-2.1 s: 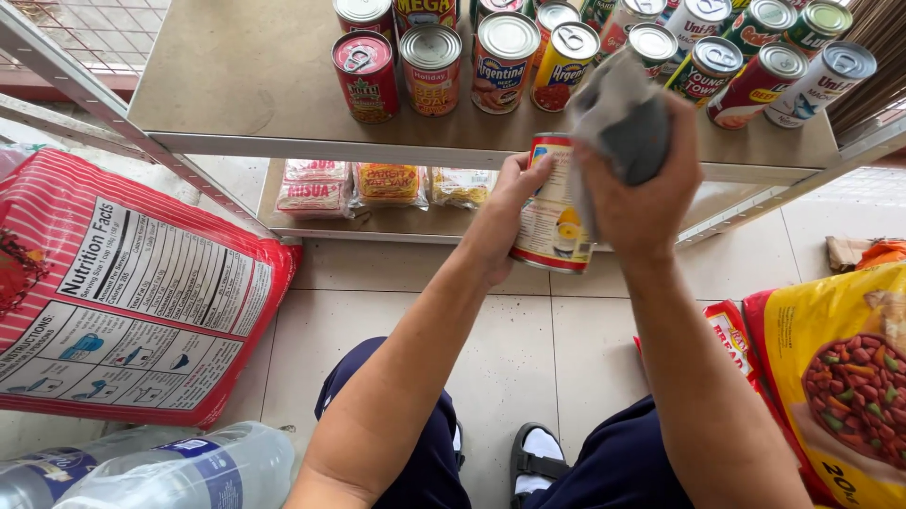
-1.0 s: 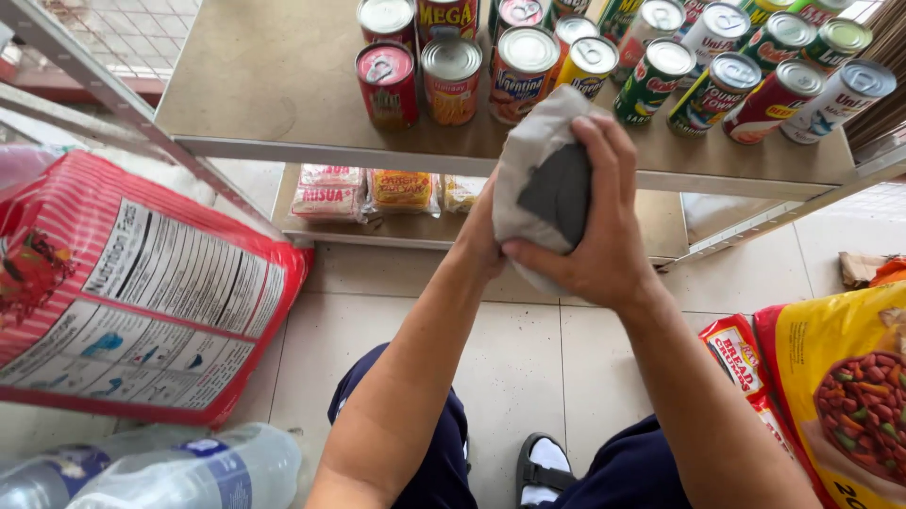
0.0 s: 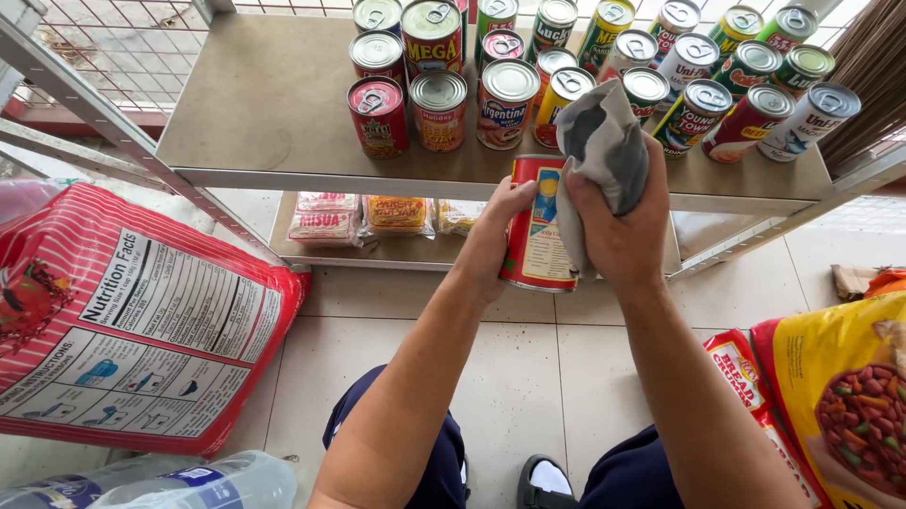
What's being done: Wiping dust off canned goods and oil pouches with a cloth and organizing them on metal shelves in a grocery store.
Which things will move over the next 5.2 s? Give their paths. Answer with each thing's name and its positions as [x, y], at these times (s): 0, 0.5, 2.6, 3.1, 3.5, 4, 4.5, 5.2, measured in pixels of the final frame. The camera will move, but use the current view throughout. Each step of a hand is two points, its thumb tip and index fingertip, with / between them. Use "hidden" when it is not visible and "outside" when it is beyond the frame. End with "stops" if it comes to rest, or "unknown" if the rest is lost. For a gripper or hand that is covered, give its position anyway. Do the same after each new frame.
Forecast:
grey cleaning cloth: [602, 156] [546, 204] [509, 152] [511, 159] [491, 114] [521, 180] [514, 194] [510, 192]
red and yellow cream corn can: [541, 226] [501, 218] [485, 245] [483, 243] [468, 212] [491, 260] [482, 258] [488, 227]
left hand: [524, 182]/[544, 180] [503, 173]/[538, 174] [476, 177]/[509, 157] [470, 181]/[505, 151] [453, 146]/[472, 133] [486, 198]/[519, 185] [480, 188]/[524, 180] [487, 184]/[521, 170]
right hand: [576, 176]/[612, 136] [548, 222]/[587, 139] [774, 287]/[791, 274] [825, 282]/[841, 269] unknown

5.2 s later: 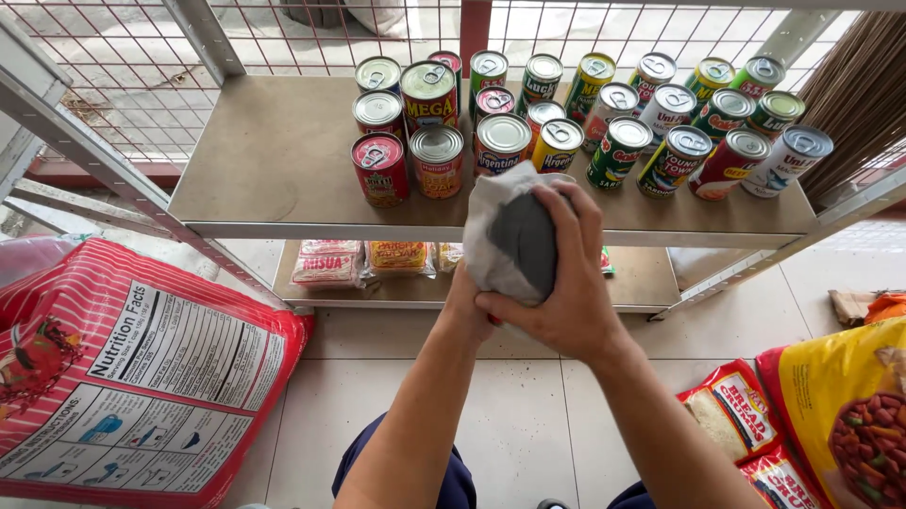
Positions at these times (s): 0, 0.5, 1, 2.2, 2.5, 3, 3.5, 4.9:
grey cleaning cloth: [512, 238] [635, 221] [592, 195] [585, 221] [588, 216] [571, 228] [586, 231] [521, 199]
red and yellow cream corn can: [491, 268] [495, 245] [532, 273] [513, 258] [540, 299] [530, 303] [487, 242] [483, 237]
left hand: [489, 228]/[519, 214] [450, 207]/[511, 211] [512, 225]/[531, 226] [466, 204]/[524, 213] [511, 223]/[543, 236] [509, 225]/[536, 242] [461, 199]/[491, 203] [454, 208]/[490, 196]
right hand: [484, 272]/[544, 184] [694, 200]/[644, 189] [547, 237]/[570, 201] [581, 257]/[572, 223] [541, 252]/[585, 206] [538, 246]/[584, 207] [598, 223]/[569, 219] [485, 234]/[551, 168]

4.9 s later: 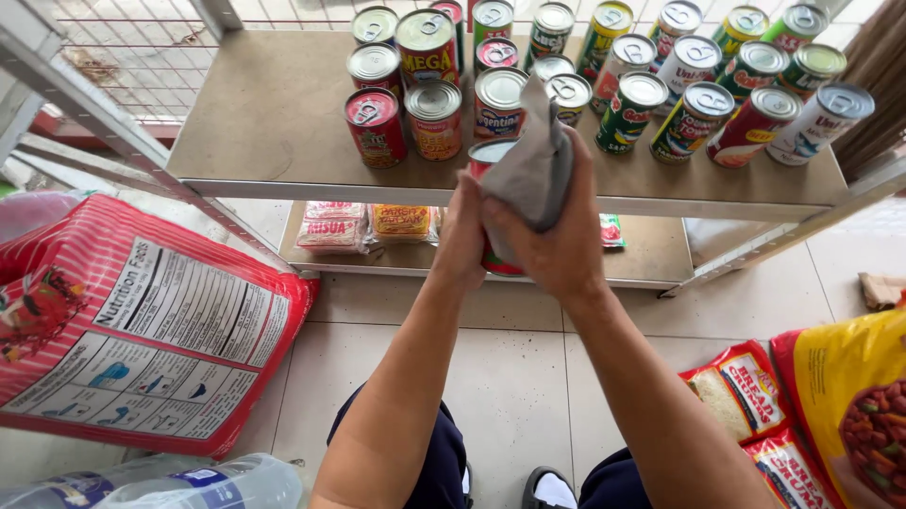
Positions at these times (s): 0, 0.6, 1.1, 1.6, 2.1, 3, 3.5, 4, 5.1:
grey cleaning cloth: [532, 163] [635, 154] [645, 189] [606, 204] [540, 207] [514, 205] [512, 216] [519, 221] [595, 186]
red and yellow cream corn can: [494, 205] [255, 125] [266, 58] [290, 10] outside hidden hidden hidden hidden
dark red Lami beef loaf can: hidden hidden hidden outside outside outside outside outside [504, 206]
left hand: [463, 173]/[503, 161] [251, 115]/[247, 106] [302, 81]/[220, 28] [314, 37]/outside outside outside outside outside [518, 192]/[508, 162]
right hand: [492, 202]/[567, 128] [632, 160]/[635, 139] [657, 196]/[665, 174] [601, 236]/[609, 200] [536, 233]/[544, 190] [527, 224]/[529, 193] [512, 247]/[517, 203] [521, 254]/[526, 212] [585, 201]/[587, 187]

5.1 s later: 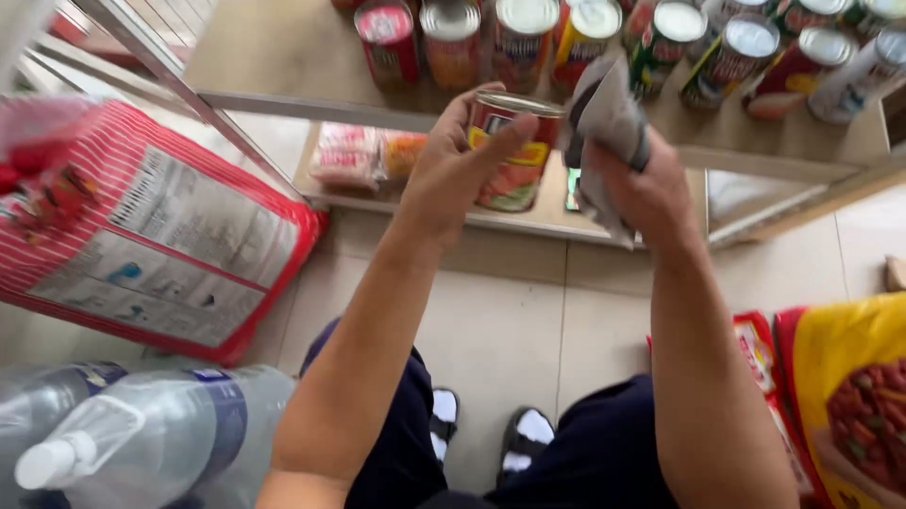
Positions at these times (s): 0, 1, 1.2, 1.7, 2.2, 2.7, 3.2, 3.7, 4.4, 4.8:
grey cleaning cloth: [606, 134] [551, 159] [610, 136] [586, 130] [572, 128] [613, 137] [579, 133] [584, 120] [642, 138] [580, 118]
dark red Lami beef loaf can: [511, 153] [551, 172] [558, 175] [531, 170] [543, 185] [529, 167] [533, 165] [540, 187] [504, 147] [542, 199]
left hand: [518, 117]/[515, 92] [495, 125]/[556, 148] [508, 117]/[561, 143] [496, 112]/[543, 157] [505, 117]/[551, 153] [509, 121]/[543, 149] [531, 138]/[559, 144] [526, 136]/[559, 152] [459, 106]/[514, 114] [498, 125]/[554, 143]
right hand: [594, 149]/[598, 137] [527, 177]/[561, 126] [603, 121]/[595, 116] [577, 160]/[576, 117] [543, 141]/[555, 115] [626, 110]/[606, 102] [549, 175]/[584, 120] [534, 169]/[579, 116] [690, 112]/[632, 98] [550, 161]/[576, 132]

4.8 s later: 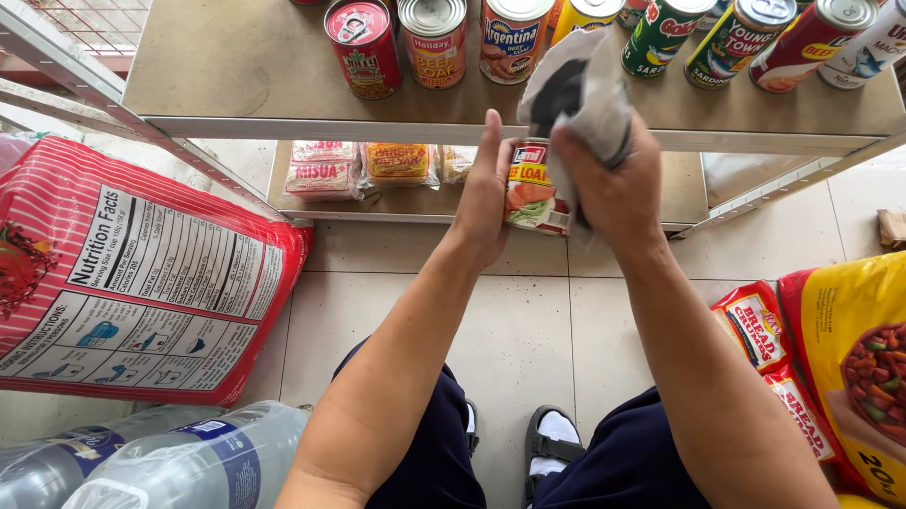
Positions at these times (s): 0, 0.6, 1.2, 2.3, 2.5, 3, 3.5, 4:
grey cleaning cloth: [578, 102] [577, 113] [615, 118] [578, 151] [629, 121] [600, 125] [582, 137] [640, 104]
dark red Lami beef loaf can: [537, 187] [539, 190] [515, 149] [535, 186] [544, 187] [522, 174] [539, 208] [530, 168]
left hand: [487, 117]/[549, 130] [528, 128]/[539, 131] [493, 114]/[526, 121] [534, 136]/[564, 145] [519, 127]/[551, 146] [500, 117]/[538, 133] [540, 137]/[543, 153] [531, 142]/[524, 112]
right hand: [548, 153]/[573, 117] [558, 141]/[582, 111] [652, 118]/[603, 105] [542, 184]/[572, 129] [615, 124]/[607, 115] [577, 166]/[574, 132] [556, 164]/[586, 132] [640, 100]/[636, 96]

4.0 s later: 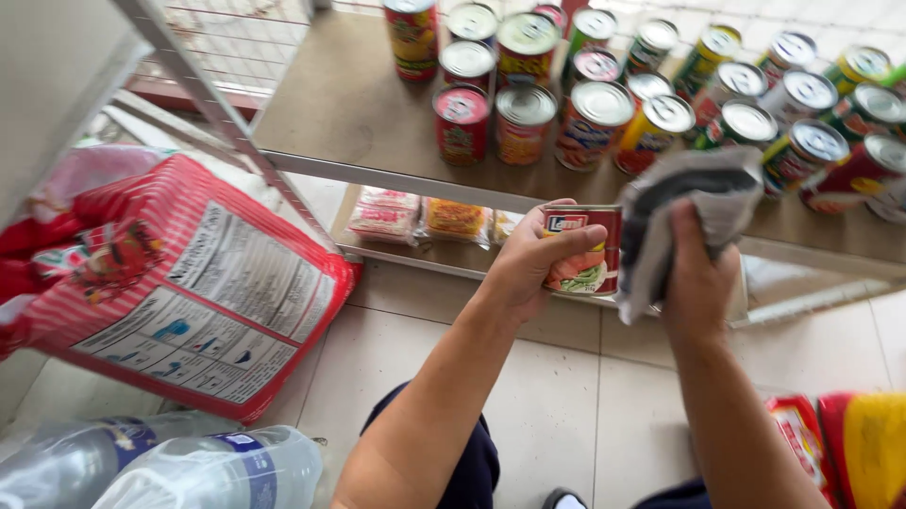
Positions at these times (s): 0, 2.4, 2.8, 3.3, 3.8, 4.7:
grey cleaning cloth: [682, 215] hidden [691, 224] [632, 220] [655, 214] [652, 214]
dark red Lami beef loaf can: [580, 252] [422, 76] stops
small yellow and brown Star can: hidden outside [578, 226] [601, 242] [612, 257] [598, 257]
left hand: [593, 232]/[585, 206] outside [537, 166]/[595, 199] [583, 183]/[635, 220] [586, 187]/[640, 223] [600, 210]/[630, 213]

